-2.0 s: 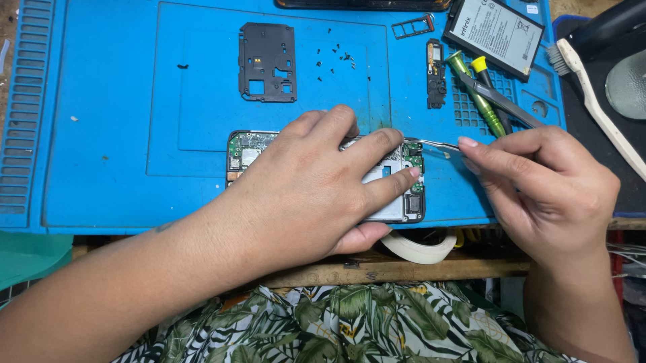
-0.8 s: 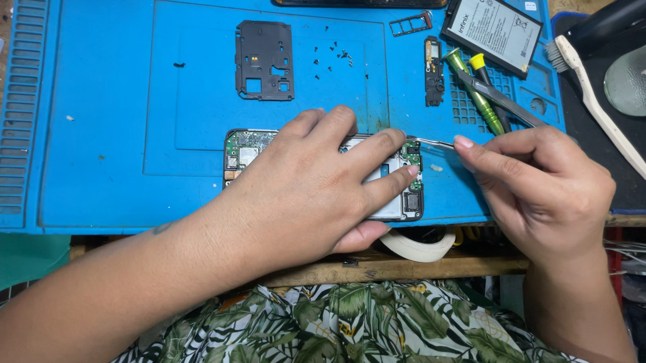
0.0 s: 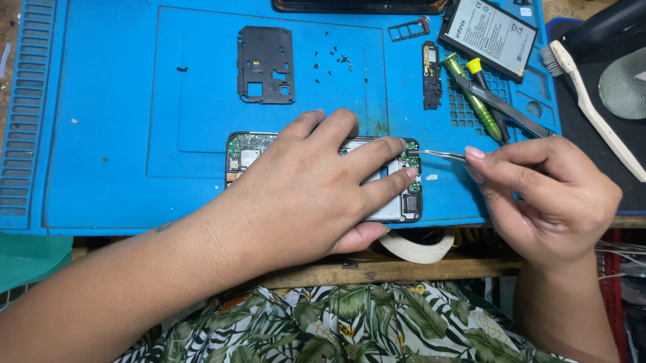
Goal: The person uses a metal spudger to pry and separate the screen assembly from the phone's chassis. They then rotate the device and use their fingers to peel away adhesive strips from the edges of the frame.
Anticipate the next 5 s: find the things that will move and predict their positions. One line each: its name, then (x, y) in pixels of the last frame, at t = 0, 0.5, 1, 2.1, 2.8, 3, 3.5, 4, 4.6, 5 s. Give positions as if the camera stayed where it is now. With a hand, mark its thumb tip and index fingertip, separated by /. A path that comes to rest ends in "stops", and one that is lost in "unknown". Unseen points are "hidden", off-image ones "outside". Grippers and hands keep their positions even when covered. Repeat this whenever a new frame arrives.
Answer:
curved metal tweezers: (459, 157) (472, 171) (465, 167) (466, 163) (469, 164) (463, 166) (460, 167) (456, 167) (462, 165) (455, 167)
right hand: (474, 161)/(477, 151) (471, 180)/(477, 150) (484, 173)/(486, 156) (484, 171)/(486, 152) (489, 171)/(491, 153) (487, 176)/(486, 155) (479, 177)/(478, 156) (477, 175)/(475, 155) (479, 173)/(481, 153) (474, 177)/(473, 156)

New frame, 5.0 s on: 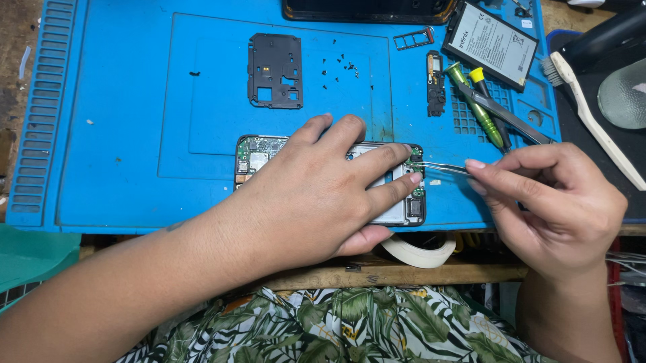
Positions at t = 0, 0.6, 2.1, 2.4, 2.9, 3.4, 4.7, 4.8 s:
right hand: (480, 180)/(480, 158) (482, 177)/(480, 158) (498, 183)/(481, 160) (501, 189)/(479, 159) (496, 186)/(482, 159) stops

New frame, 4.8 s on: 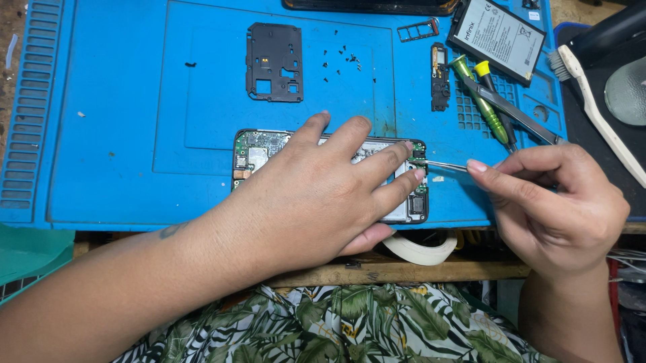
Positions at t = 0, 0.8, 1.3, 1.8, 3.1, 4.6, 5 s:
curved metal tweezers: (462, 168) (463, 169) (462, 168) (478, 171) (472, 171) stops
left hand: (387, 235)/(411, 172) (385, 236)/(411, 173) (387, 236)/(412, 173) (385, 239)/(409, 158) (386, 238)/(403, 163) stops
right hand: (497, 184)/(480, 161) (498, 186)/(481, 163) (495, 183)/(480, 162) (500, 180)/(504, 164) (498, 181)/(494, 164) (501, 181)/(492, 172) (503, 182)/(492, 169)

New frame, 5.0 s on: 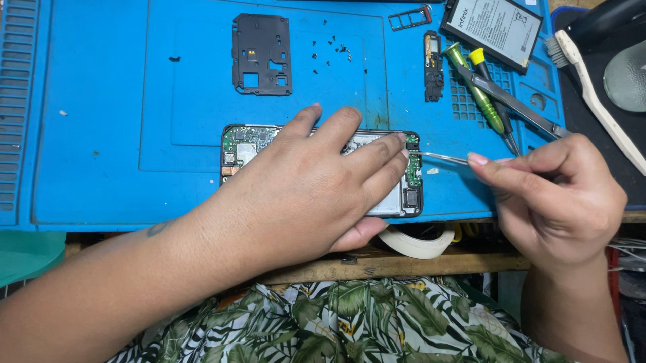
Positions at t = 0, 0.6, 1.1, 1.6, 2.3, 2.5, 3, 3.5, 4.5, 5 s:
curved metal tweezers: (462, 161) (463, 161) (477, 157) (462, 156) (443, 165) (446, 164) (442, 162) (438, 160) (447, 157) (443, 156)
left hand: (377, 230)/(391, 154) (376, 231)/(389, 155) (378, 229)/(392, 155) (377, 230)/(391, 156) (376, 236)/(391, 163) (376, 234)/(391, 161) (378, 235)/(392, 160) (377, 234)/(395, 158) (373, 235)/(395, 164) (374, 237)/(404, 163)
right hand: (496, 172)/(484, 159) (493, 170)/(483, 159) (494, 167)/(499, 157) (508, 174)/(483, 150) (472, 175)/(464, 162) (471, 170)/(467, 160) (467, 171)/(463, 160) (466, 171)/(455, 156) (468, 171)/(465, 153) (464, 171)/(456, 151)

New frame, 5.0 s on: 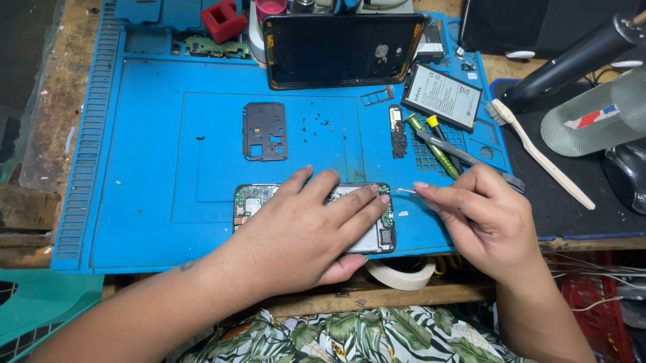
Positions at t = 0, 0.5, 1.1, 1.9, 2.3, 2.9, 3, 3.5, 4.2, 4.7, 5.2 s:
curved metal tweezers: (413, 192) (413, 192) (419, 191) (412, 195) (411, 194) (453, 176) (453, 176) (501, 169) (541, 156) (437, 182) (434, 180)
left hand: (360, 265)/(379, 199) (359, 262)/(374, 198) (362, 260)/(369, 200) (363, 258)/(373, 196) (364, 255)/(369, 198) (363, 276)/(381, 189) (361, 276)/(378, 185) (290, 224)/(258, 221) (268, 186)/(261, 170) (236, 160)/(241, 141) (228, 163)/(227, 146)
right hand: (433, 203)/(422, 187) (433, 203)/(424, 186) (441, 201)/(434, 188) (437, 202)/(423, 191) (438, 202)/(422, 192) (458, 187)/(463, 169) (458, 187)/(464, 168) (482, 170)/(491, 149) (531, 161)/(522, 136) (454, 199)/(441, 177) (453, 196)/(442, 182)

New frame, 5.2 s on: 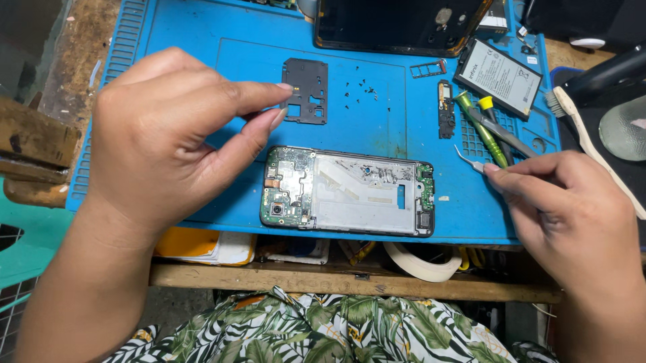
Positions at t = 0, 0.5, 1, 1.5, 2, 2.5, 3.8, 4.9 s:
curved metal tweezers: (482, 169) (522, 192) (522, 192) (522, 192) (522, 192) (522, 192) (522, 192) hidden
opened phone chassis: (348, 192) (348, 192) (353, 200) (389, 195) (389, 197) (392, 198) (390, 193) (385, 147)
left hand: (277, 114)/(280, 94) (275, 245)/(291, 138) (282, 250)/(301, 141) (324, 246)/(340, 145) (324, 249)/(333, 156) (310, 257)/(309, 170) (326, 226)/(307, 195) (335, 153)/(361, 115)
right hand: (501, 189)/(492, 172) (549, 138)/(546, 106) (541, 82)/(546, 56) (562, 78)/(567, 51) (432, 237)/(430, 205) (412, 252)/(410, 197) (408, 240)/(398, 187) (457, 172)/(427, 131)

